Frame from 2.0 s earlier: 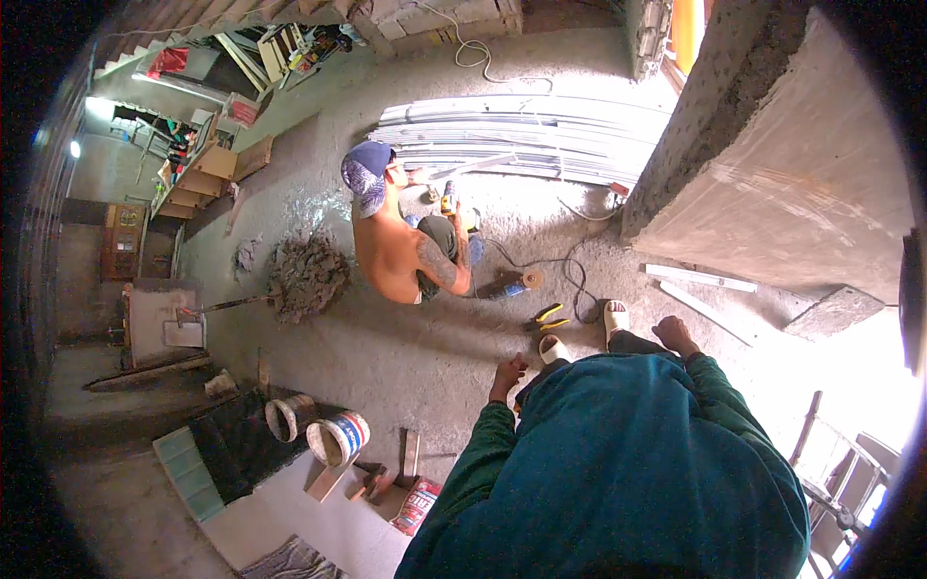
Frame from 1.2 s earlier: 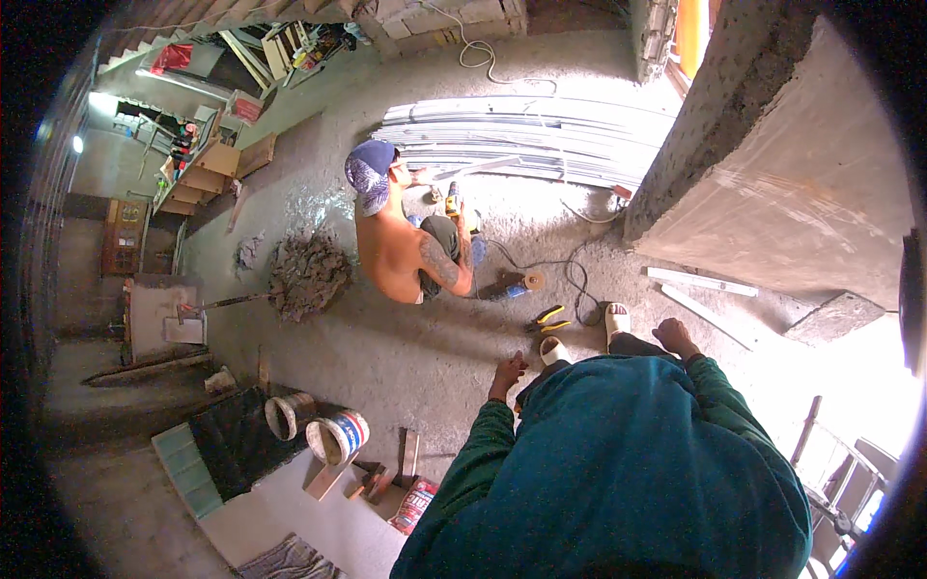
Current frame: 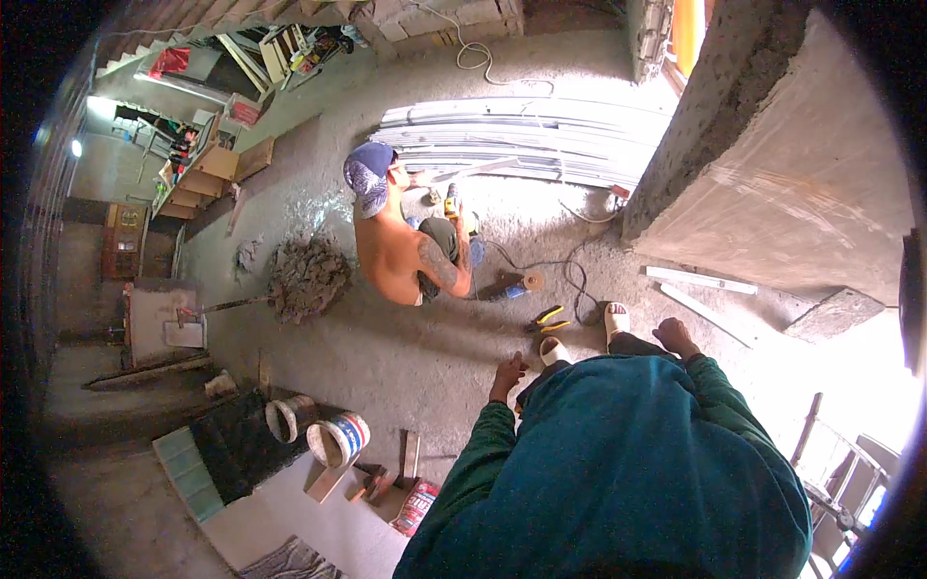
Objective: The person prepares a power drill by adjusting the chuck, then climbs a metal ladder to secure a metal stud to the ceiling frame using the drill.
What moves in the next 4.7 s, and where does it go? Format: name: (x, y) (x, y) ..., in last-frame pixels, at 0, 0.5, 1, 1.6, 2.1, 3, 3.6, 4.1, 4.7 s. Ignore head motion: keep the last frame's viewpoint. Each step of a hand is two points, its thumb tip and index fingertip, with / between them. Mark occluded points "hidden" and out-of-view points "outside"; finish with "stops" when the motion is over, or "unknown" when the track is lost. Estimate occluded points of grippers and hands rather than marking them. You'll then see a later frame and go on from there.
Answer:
yellow and black cordless drill: (455, 208) (455, 208) (455, 208) (455, 208) (455, 208) (455, 208) (455, 208) (455, 208) (500, 191)
left hand: (518, 346)/(527, 362) (516, 348)/(525, 364) (515, 349)/(523, 364) (518, 347)/(527, 363) (519, 347)/(527, 363) (519, 347)/(526, 362) (519, 347)/(528, 362) (493, 268)/(465, 245) (474, 204)/(472, 197)
right hand: (652, 328)/(661, 332) (651, 329)/(660, 334) (648, 330)/(657, 334) (651, 331)/(659, 336) (652, 332)/(660, 336) (653, 333)/(660, 336) (652, 332)/(660, 334) (636, 350)/(642, 345) (609, 322)/(610, 311)

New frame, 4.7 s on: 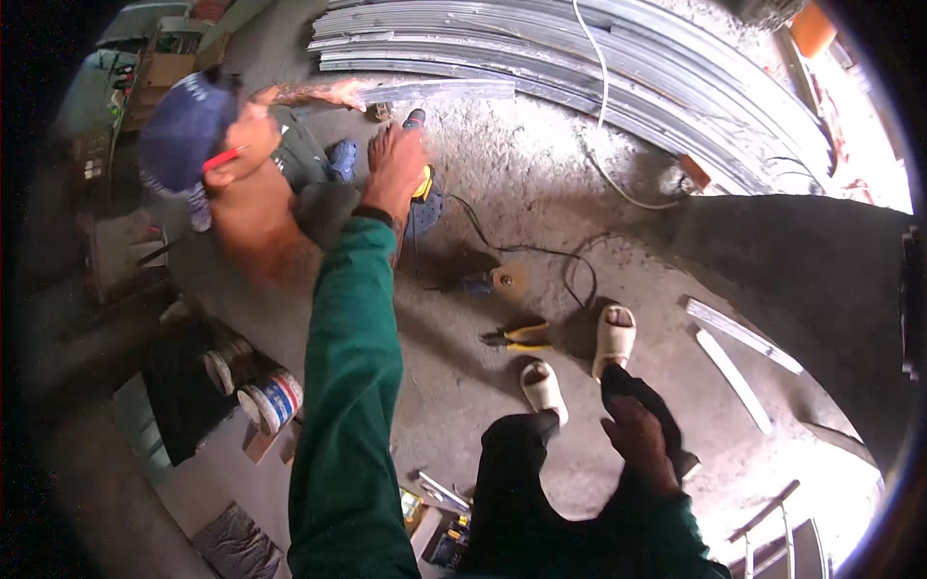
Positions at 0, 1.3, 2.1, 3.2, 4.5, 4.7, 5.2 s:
yellow and black cordless drill: (417, 162) (476, 191) (545, 370) (658, 551) outside outside (693, 555)
left hand: (418, 142)/(420, 126) (467, 151)/(444, 115) (530, 243)/(518, 190) (629, 412)/(633, 415) (692, 509)/(684, 507) (688, 499)/(681, 494) (666, 516)/(675, 493)
right hand: (604, 418)/(614, 398) (611, 434)/(628, 414) (633, 399)/(653, 383) (612, 443)/(628, 438) (653, 466)/(667, 464) (645, 465)/(658, 465) (624, 464)/(644, 455)

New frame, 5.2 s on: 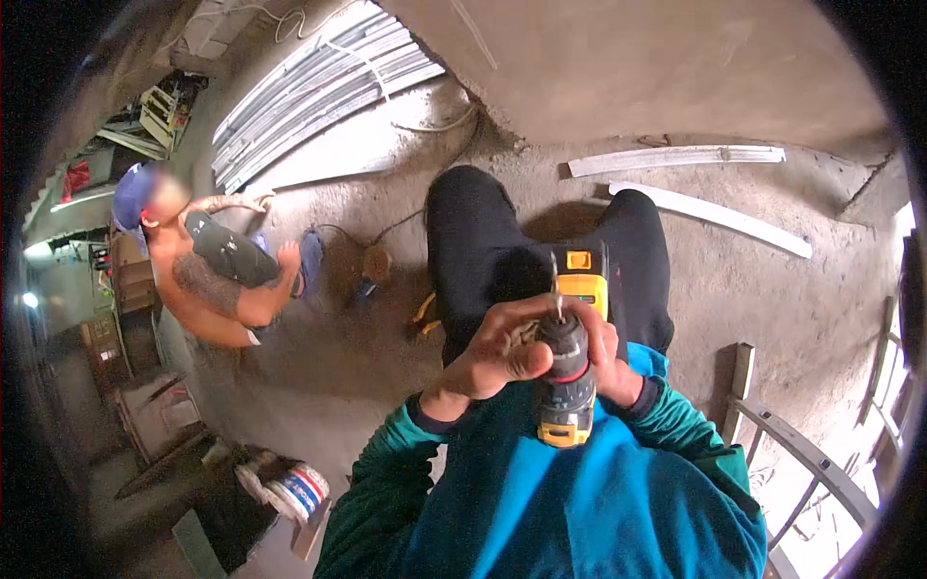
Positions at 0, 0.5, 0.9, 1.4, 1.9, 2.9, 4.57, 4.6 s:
yellow and black cordless drill: (569, 365) (554, 375) (544, 387) (542, 394) (538, 388) stops
left hand: (543, 348)/(592, 320) (519, 380)/(560, 330) (507, 404)/(530, 354) (521, 413)/(525, 366) (509, 428)/(526, 381) (496, 429)/(511, 383) (481, 402)/(509, 361) (480, 411)/(511, 365)
right hand: (543, 353)/(548, 317) (535, 384)/(540, 360) (578, 433)/(543, 384) (519, 429)/(524, 372) (512, 451)/(510, 388) (505, 450)/(500, 395) (514, 435)/(510, 390) (514, 435)/(511, 391)

